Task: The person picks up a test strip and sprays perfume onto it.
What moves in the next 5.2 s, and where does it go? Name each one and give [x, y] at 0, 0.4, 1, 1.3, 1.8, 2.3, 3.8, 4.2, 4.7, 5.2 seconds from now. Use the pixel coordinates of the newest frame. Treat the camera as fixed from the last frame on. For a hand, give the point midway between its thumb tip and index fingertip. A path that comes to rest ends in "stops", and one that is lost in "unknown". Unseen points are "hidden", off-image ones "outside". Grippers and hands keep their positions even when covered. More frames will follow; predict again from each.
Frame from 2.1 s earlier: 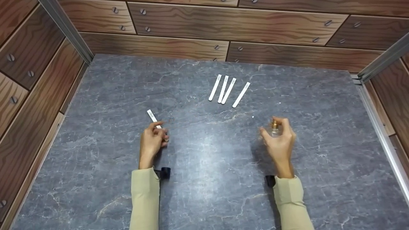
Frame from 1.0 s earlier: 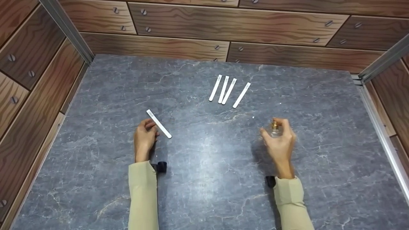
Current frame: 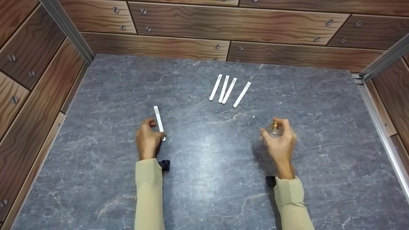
white paper test strip: [160, 123] [166, 121] [171, 123] [172, 123] [175, 125] [173, 124] [201, 119] [210, 120] [215, 120] [219, 121]
left hand: [166, 130] [166, 132] [170, 134] [171, 134] [172, 134] [171, 134] [204, 131] [212, 132] [217, 134] [221, 136]

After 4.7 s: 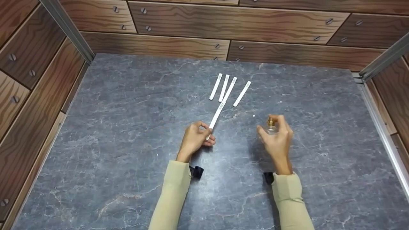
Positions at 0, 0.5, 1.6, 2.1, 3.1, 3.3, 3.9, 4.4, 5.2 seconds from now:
left hand: [217, 133] [221, 135] [224, 137] [225, 137] [225, 136] [225, 136] [225, 136] [224, 136] [219, 127]

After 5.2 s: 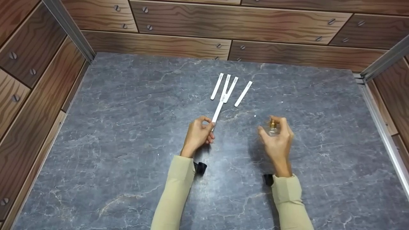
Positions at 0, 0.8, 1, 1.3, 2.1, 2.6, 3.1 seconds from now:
white paper test strip: [217, 113] [212, 97] [210, 94] [206, 90] [208, 91] stops
glass perfume bottle with gold sprayer: [272, 132] [273, 132] [274, 132] [274, 132] [275, 132] [269, 132] [261, 134]
left hand: [220, 127] [215, 117] [213, 114] [211, 110] [209, 106] [210, 104] [211, 108]

